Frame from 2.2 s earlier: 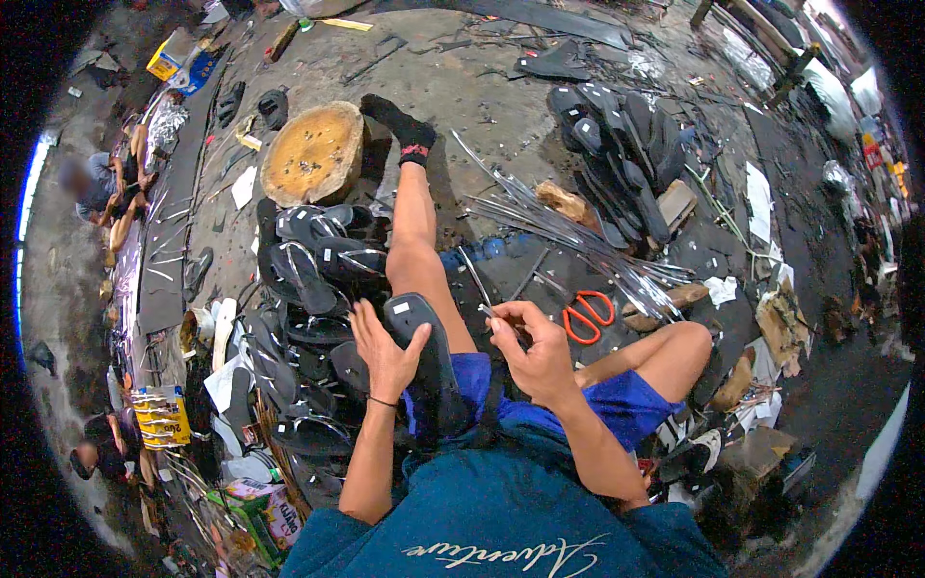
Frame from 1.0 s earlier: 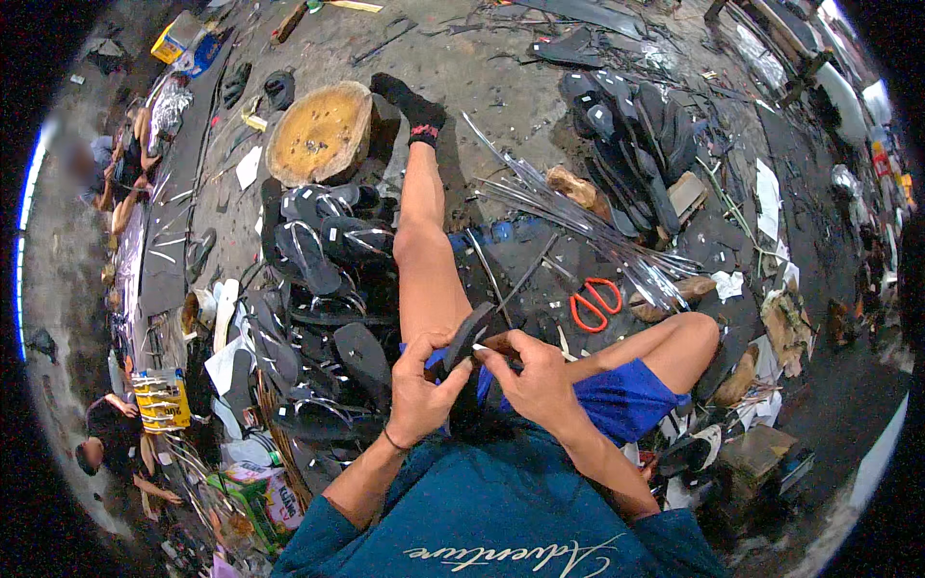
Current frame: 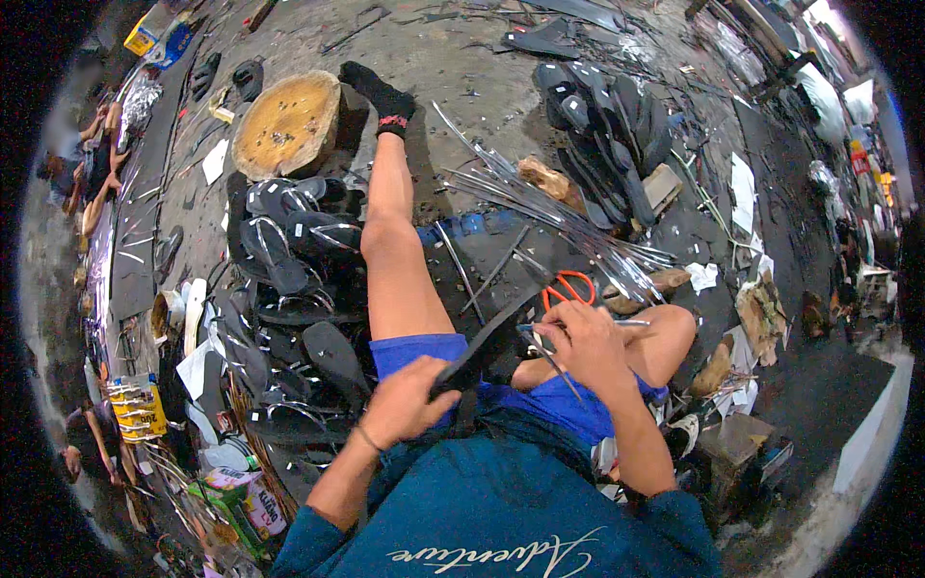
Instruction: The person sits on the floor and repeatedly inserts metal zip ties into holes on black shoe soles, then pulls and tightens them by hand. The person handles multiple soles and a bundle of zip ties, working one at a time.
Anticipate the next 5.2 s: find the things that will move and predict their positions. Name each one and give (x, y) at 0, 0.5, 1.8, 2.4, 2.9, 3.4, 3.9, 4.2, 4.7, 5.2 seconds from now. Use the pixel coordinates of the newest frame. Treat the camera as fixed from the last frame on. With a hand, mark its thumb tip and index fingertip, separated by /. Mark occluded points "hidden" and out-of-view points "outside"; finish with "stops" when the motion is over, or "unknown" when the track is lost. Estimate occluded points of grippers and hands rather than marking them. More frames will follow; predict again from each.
black flip-flop sole: (484, 344) (440, 261) (433, 330) (442, 356) (485, 315) (493, 314) (452, 289) (264, 271) (266, 313) (266, 313)
black flip-flop sole: (335, 361) (335, 361) (335, 361) (335, 361) (335, 361) (335, 361) (335, 361) (335, 361) (375, 252) (414, 330)
shiny clear sandal strap: (556, 361) (499, 249) (488, 355) (470, 409) (533, 290) (506, 288) (447, 260) (254, 257) (261, 306) (261, 306)
shiny clear sandal strap: (460, 270) (460, 270) (460, 270) (460, 270) (460, 270) (460, 270) (460, 270) (460, 270) (460, 270) (470, 245)
left hand: (453, 397)/(446, 370) (460, 328)/(447, 293) (410, 354)/(402, 333) (446, 366)/(437, 328) (452, 358)/(451, 329) (487, 352)/(475, 324) (456, 312)/(448, 287) (288, 286)/(232, 273) (356, 246)/(335, 231) (406, 299)/(370, 266)
right hand: (550, 328)/(556, 322) (493, 338)/(496, 337) (556, 291)/(551, 276) (467, 358)/(471, 350) (512, 269)/(527, 248) (496, 268)/(503, 239) (479, 327)/(459, 319) (568, 232)/(578, 208) (462, 297)/(467, 269) (467, 289)/(470, 287)

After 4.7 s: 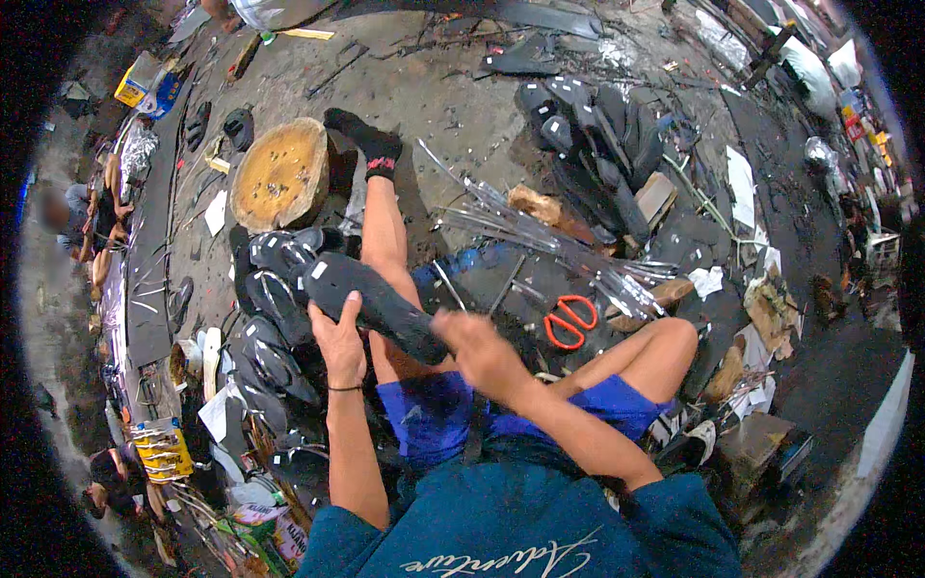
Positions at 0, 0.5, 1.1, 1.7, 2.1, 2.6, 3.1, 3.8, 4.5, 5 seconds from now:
black flip-flop sole: (370, 306) (413, 378) (421, 409) (421, 409) (416, 387) (434, 392) (443, 386) (492, 380) (430, 316) (442, 314)
shiny clear sandal strap: (449, 286) (460, 290) (448, 361) (454, 382) (426, 396) (456, 425) (448, 416) (497, 399) (476, 312) (497, 365)
left hand: (353, 300)/(333, 286) (405, 346)/(369, 318) (427, 304)/(423, 284) (446, 339)/(441, 328) (411, 361)/(375, 332) (445, 396)/(430, 372) (442, 397)/(434, 377) (495, 407)/(481, 377) (463, 370)/(439, 330) (470, 378)/(453, 343)
right hand: (461, 338)/(462, 310) (469, 324)/(472, 321) (477, 354)/(469, 341) (465, 353)/(467, 333) (452, 367)/(453, 360) (459, 382)/(471, 372) (463, 388)/(465, 377) (526, 378)/(533, 369) (495, 378)/(499, 369) (484, 370)/(492, 362)

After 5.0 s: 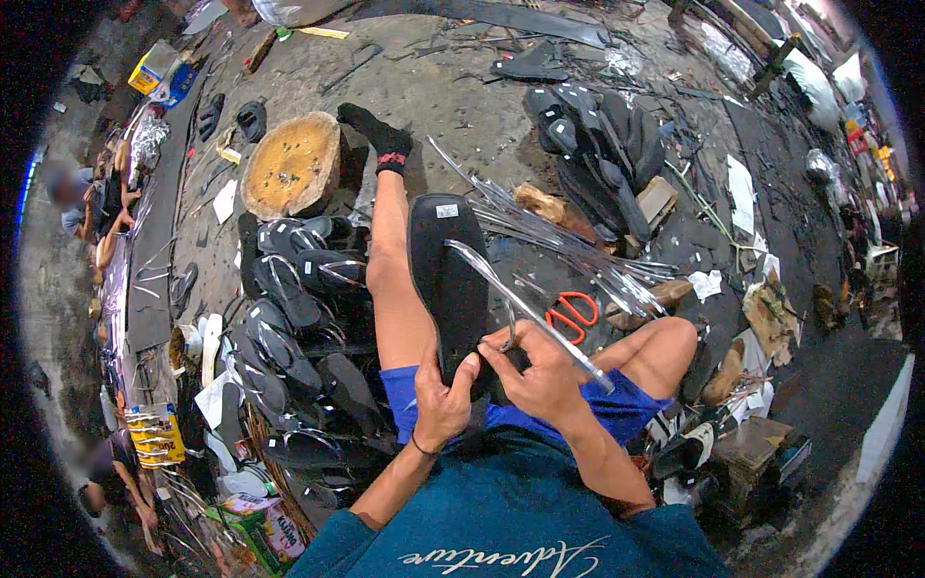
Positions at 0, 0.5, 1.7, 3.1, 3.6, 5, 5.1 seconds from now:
black flip-flop sole: (451, 282) (473, 308) (455, 383) (477, 370) (520, 351) (305, 289) (305, 289)
shiny clear sandal strap: (509, 296) (529, 311) (484, 431) (496, 430) (535, 315) (312, 280) (312, 280)
left hand: (473, 359)/(457, 325) (449, 370)/(443, 344) (457, 392)/(453, 367) (467, 379)/(462, 343) (488, 392)/(501, 391) (381, 291)/(368, 267) (407, 289)/(397, 267)
right hand: (488, 349)/(496, 342) (530, 312)/(534, 296) (480, 383)/(482, 371) (496, 380)/(509, 346) (511, 296)/(520, 282) (553, 260)/(555, 259) (554, 260)/(556, 259)

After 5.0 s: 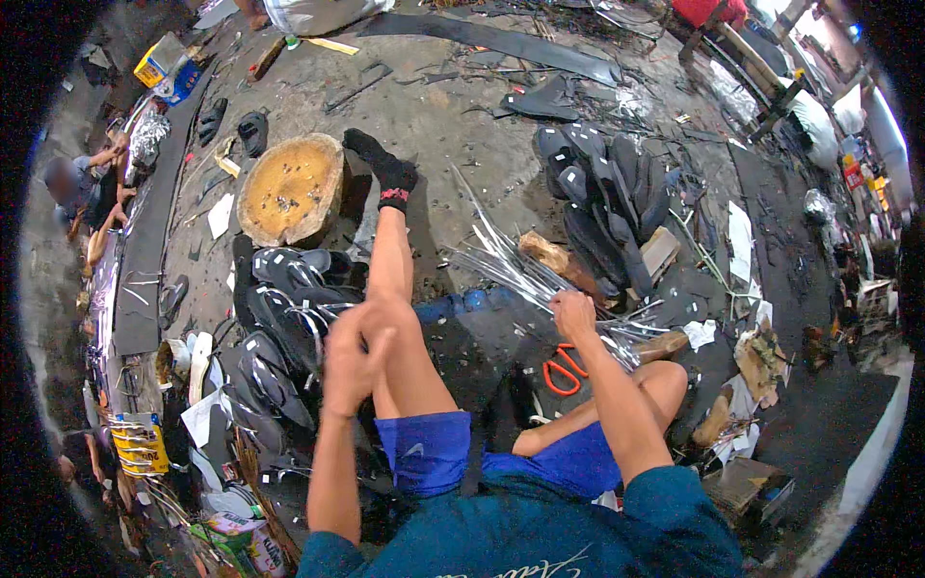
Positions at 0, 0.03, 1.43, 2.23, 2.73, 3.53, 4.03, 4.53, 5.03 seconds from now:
long shiny clear strip: (538, 289) (540, 290) (507, 408) (489, 369) (515, 352) (450, 330) (483, 365) stops
orange-handled scissors: (561, 368) (561, 368) (561, 368) (561, 368) (561, 368) (539, 373) (527, 396) (535, 356) (534, 362)
bundle of shiny clear strips: (528, 277) (528, 277) (528, 277) (528, 277) (528, 277) (528, 277) (528, 277) (528, 277) (535, 296)
left hand: (383, 337)/(370, 311) (410, 336)/(400, 312) (501, 367)/(499, 343) (399, 314)/(395, 300) (474, 370)/(476, 366) (441, 346)/(443, 349) (454, 374)/(454, 364) (478, 348)/(469, 342) (505, 307)/(510, 303)
right hand: (552, 304)/(555, 302) (554, 304)/(556, 303) (517, 372)/(511, 358) (537, 393)/(525, 391) (542, 354)/(538, 342) (522, 359)/(523, 378) (570, 352)/(495, 393) (541, 336)/(552, 320) (536, 327)/(536, 320)

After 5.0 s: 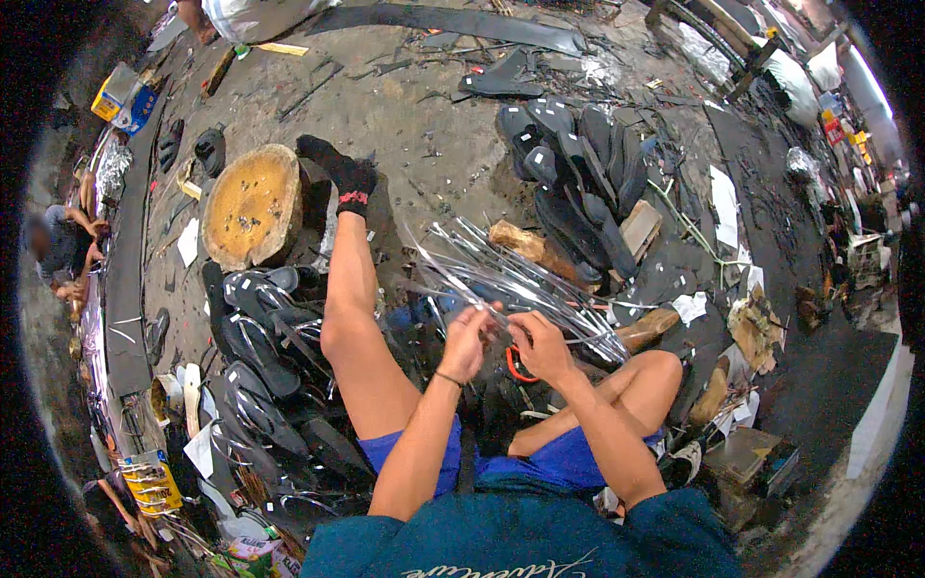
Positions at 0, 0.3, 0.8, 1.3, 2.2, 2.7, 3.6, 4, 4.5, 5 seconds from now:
bundle of shiny clear strips: (513, 293) (500, 294) (502, 298) (507, 290) (498, 333) (513, 340) (490, 344) (487, 342) (463, 348) (447, 359)
left hand: (482, 310)/(487, 304) (477, 294)/(478, 293) (472, 300)/(476, 298) (481, 290)/(480, 282) (431, 319)/(410, 293) (470, 352)/(457, 308) (465, 360)/(458, 325) (486, 378)/(496, 326) (405, 295)/(454, 259) (367, 263)/(421, 263)
right hand: (516, 329)/(516, 320) (511, 331)/(512, 319) (530, 329)/(530, 324) (518, 331)/(518, 326) (522, 358)/(514, 358) (504, 360)/(501, 346) (506, 395)/(506, 373) (491, 380)/(487, 362) (521, 393)/(515, 365) (473, 381)/(479, 356)

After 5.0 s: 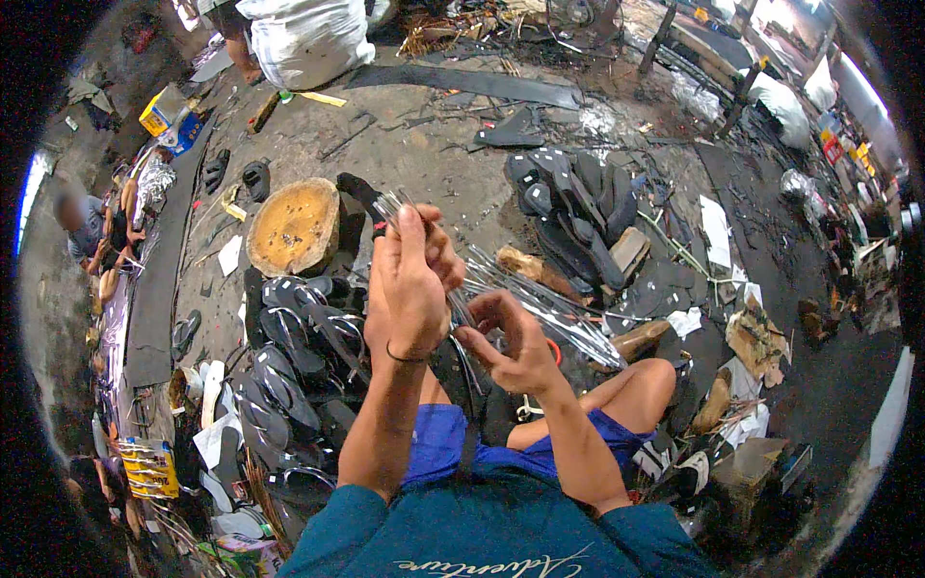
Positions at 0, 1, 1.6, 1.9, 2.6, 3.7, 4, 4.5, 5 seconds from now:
bundle of shiny clear strips: (448, 289) (446, 353) (493, 296) (447, 278) (448, 288) (447, 293) (450, 283) (464, 290) (459, 286)
left hand: (402, 209)/(434, 216) (428, 290)/(449, 301) (494, 259)/(500, 259) (435, 232)/(438, 230) (424, 234)/(453, 223) (430, 236)/(452, 269) (463, 246)/(476, 244) (471, 255)/(498, 252) (490, 268)/(486, 242)
right hand: (469, 323)/(475, 307) (550, 303)/(553, 297) (506, 294)/(504, 279) (500, 303)/(496, 298) (499, 295)/(490, 292) (500, 302)/(486, 294) (514, 283)/(511, 277) (490, 288)/(489, 277) (520, 281)/(515, 273)

